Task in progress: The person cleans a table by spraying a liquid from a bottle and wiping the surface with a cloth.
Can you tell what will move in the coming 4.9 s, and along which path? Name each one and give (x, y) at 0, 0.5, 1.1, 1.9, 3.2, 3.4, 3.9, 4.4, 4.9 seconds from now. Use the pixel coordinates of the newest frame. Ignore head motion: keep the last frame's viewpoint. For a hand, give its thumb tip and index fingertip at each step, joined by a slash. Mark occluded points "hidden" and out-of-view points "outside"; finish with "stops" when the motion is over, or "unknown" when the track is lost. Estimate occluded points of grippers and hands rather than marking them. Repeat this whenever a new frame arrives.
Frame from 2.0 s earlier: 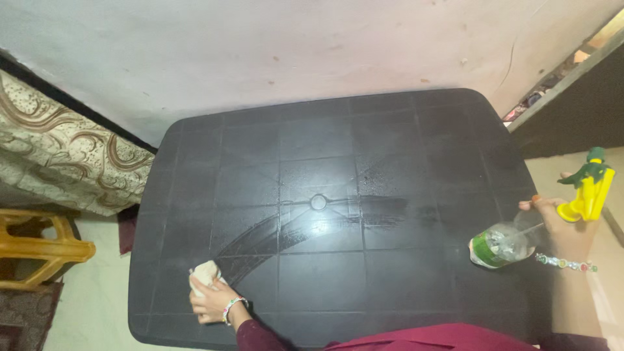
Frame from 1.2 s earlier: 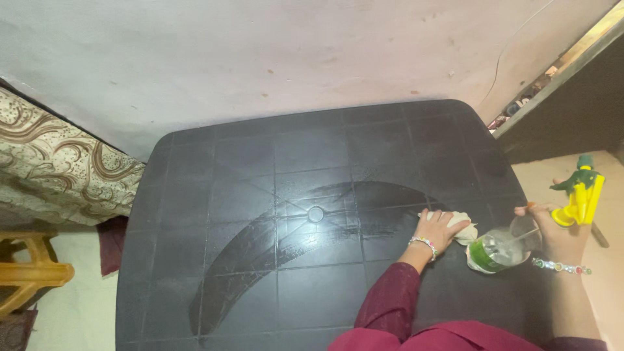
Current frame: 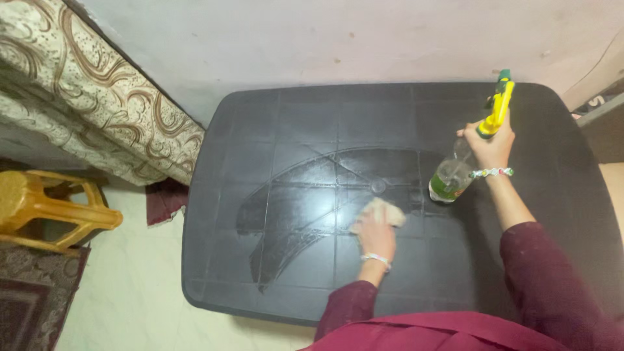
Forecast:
beige wiping cloth: (382, 214) (297, 228) (403, 271) (370, 250) (301, 263) (244, 246) (360, 252) (279, 197) (312, 181)
clear spray bottle with yellow and green nozzle: (472, 148) (485, 141) (496, 146) (482, 174) (489, 177) (489, 178) (473, 156) (485, 161) (490, 169)
left hand: (387, 230)/(380, 209) (304, 238)/(296, 220) (403, 286)/(414, 271) (375, 258)/(377, 247) (300, 271)/(301, 253) (250, 253)/(235, 241) (356, 256)/(369, 247) (284, 201)/(272, 187) (305, 187)/(312, 175)
right hand: (468, 127)/(487, 104) (487, 127)/(506, 101) (505, 133)/(528, 105) (481, 164)/(504, 135) (492, 166)/(516, 135) (492, 167)/(512, 138) (479, 144)/(505, 118) (495, 148)/(505, 136) (499, 156)/(513, 141)

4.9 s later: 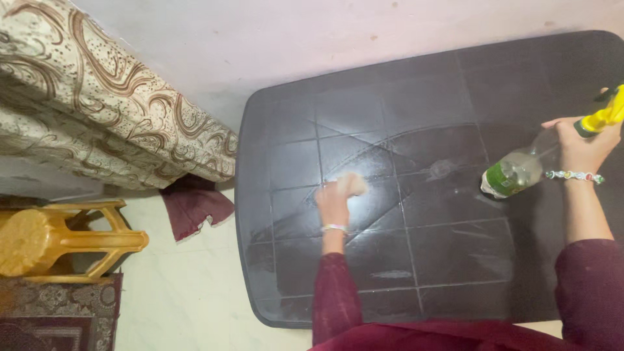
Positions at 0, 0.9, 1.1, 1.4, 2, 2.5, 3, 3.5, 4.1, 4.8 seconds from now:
beige wiping cloth: (349, 185) (343, 135) (246, 158) (387, 131) (256, 131) (433, 98) (254, 107) (448, 135) (247, 158) (294, 175)
left hand: (343, 193)/(349, 178) (341, 143)/(340, 126) (251, 162)/(235, 148) (389, 144)/(386, 126) (262, 137)/(248, 123) (431, 104)/(442, 89) (264, 111)/(256, 98) (449, 141)/(459, 130) (265, 157)/(253, 146) (289, 174)/(294, 168)
right hand: (564, 133)/(581, 114) (559, 130)/(586, 107) (554, 131)/(569, 115) (548, 122)/(575, 101) (554, 122)/(577, 106) (547, 123)/(541, 126) (559, 127)/(550, 130) (562, 120)/(556, 123) (551, 120)/(575, 101) (559, 133)/(593, 107)

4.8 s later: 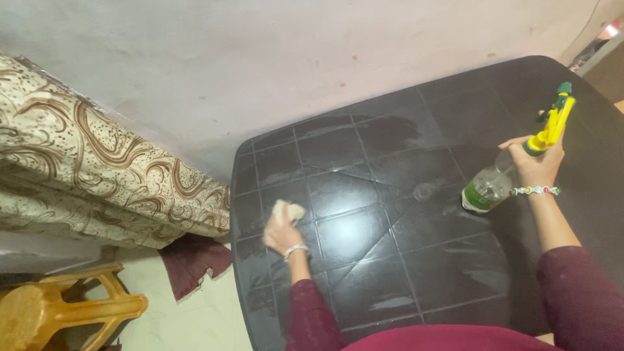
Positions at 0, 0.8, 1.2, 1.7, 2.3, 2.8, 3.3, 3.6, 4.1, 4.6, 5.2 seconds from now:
beige wiping cloth: (287, 213) (253, 291) (422, 301) (294, 324) (500, 298) (315, 297) (481, 253) (389, 210) (386, 185) (392, 141) (504, 129)
clear spray bottle with yellow and green nozzle: (518, 161) (525, 175) (558, 198) (564, 203) (560, 210) (554, 207) (565, 193) (565, 220) (591, 142) (605, 127) (603, 131)
left hand: (283, 212)/(286, 206) (259, 298)/(248, 283) (421, 308)/(420, 287) (300, 333)/(286, 316) (495, 313)/(512, 292) (322, 303)/(309, 289) (474, 261)/(495, 249) (384, 222)/(388, 201) (392, 190)/(380, 177) (391, 149)/(391, 133) (497, 137)/(513, 120)
right hand: (515, 146)/(538, 122) (521, 158)/(548, 132) (549, 181)/(584, 154) (552, 186)/(593, 161) (549, 192)/(587, 164) (543, 191)/(571, 160) (557, 176)/(564, 143) (531, 195)/(526, 173) (579, 128)/(593, 92) (591, 115)/(611, 82) (591, 120)/(584, 122)

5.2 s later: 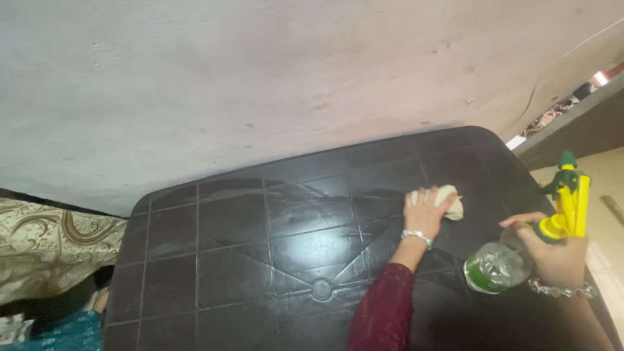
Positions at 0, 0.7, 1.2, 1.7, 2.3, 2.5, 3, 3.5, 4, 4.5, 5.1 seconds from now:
beige wiping cloth: (443, 201) (315, 160) (329, 174) (377, 183) (292, 229) (387, 243) (315, 272) outside outside outside (422, 201)
clear spray bottle with yellow and green nozzle: (531, 241) (540, 244) (531, 239) (532, 239) (539, 246) (540, 244) (565, 276) (582, 302) (582, 295) (586, 318) (591, 288)
left hand: (435, 208)/(452, 192) (322, 160)/(315, 147) (327, 183)/(321, 166) (381, 196)/(384, 176) (296, 231)/(288, 224) (389, 262)/(393, 237) (314, 284)/(314, 265) outside outside outside (414, 210)/(427, 192)
right hand: (519, 224)/(512, 225) (530, 232)/(520, 229) (515, 226)/(507, 224) (520, 222)/(544, 185) (525, 228)/(560, 191) (523, 226)/(560, 190) (552, 256)/(591, 223) (578, 283)/(618, 259) (579, 278)/(622, 252) (574, 295)/(591, 284) (576, 271)/(599, 242)

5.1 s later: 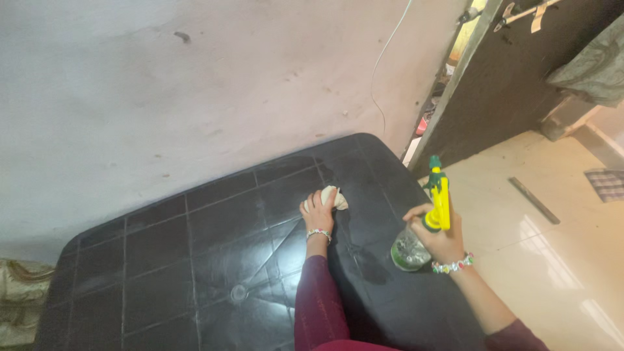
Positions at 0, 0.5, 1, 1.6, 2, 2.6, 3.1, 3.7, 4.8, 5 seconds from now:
beige wiping cloth: (332, 198) (355, 149) (260, 180) (401, 178) (298, 200) (309, 263) (352, 184) (411, 209) (306, 268) (384, 287)
clear spray bottle with yellow and green nozzle: (423, 228) (416, 229) (411, 235) (417, 231) (423, 231) (458, 249) (455, 261) (450, 255) (480, 284) (494, 280)
left hand: (329, 207)/(334, 189) (359, 150)/(361, 139) (264, 187)/(256, 172) (391, 191)/(410, 177) (301, 204)/(296, 190) (304, 279)/(307, 254) (356, 193)/(354, 173) (401, 214)/(422, 208) (309, 281)/(306, 259) (376, 299)/(389, 281)
right hand: (413, 218)/(420, 192) (405, 231)/(411, 198) (401, 239)/(404, 213) (404, 232)/(409, 209) (412, 226)/(423, 194) (446, 236)/(444, 230) (446, 260)/(441, 249) (439, 256)/(434, 244) (472, 267)/(497, 240) (482, 267)/(477, 261)

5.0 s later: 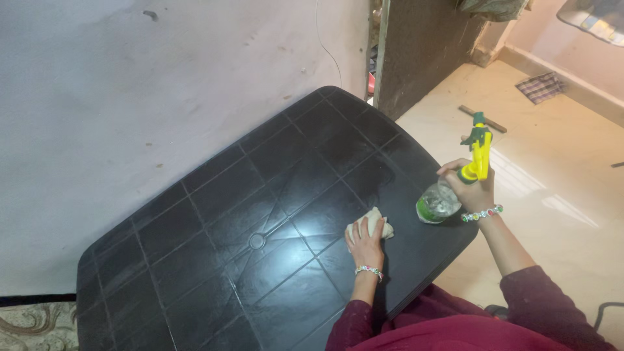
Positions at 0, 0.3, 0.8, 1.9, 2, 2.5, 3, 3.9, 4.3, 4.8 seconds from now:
beige wiping cloth: (373, 224) (333, 191) (352, 145) (324, 190) (357, 194) (377, 223) (415, 283) (311, 330) (365, 281) (283, 316)
clear spray bottle with yellow and green nozzle: (458, 179) (442, 192) (445, 189) (494, 177) (485, 171) (438, 165) (441, 163) (450, 155) (437, 166) (416, 168)
left hand: (370, 237)/(376, 217) (335, 200)/(334, 181) (350, 152)/(354, 136) (330, 199)/(324, 182) (361, 199)/(358, 182) (369, 230)/(382, 217) (407, 290)/(428, 283) (313, 343)/(308, 320) (372, 294)/(363, 273) (295, 321)/(282, 305)
right hand: (447, 172)/(442, 169) (433, 189)/(428, 185) (439, 186)/(430, 180) (488, 171)/(479, 166) (479, 165)/(470, 161) (432, 158)/(432, 129) (435, 155)/(430, 150) (444, 146)/(443, 144) (426, 156)/(429, 134) (407, 162)/(413, 127)

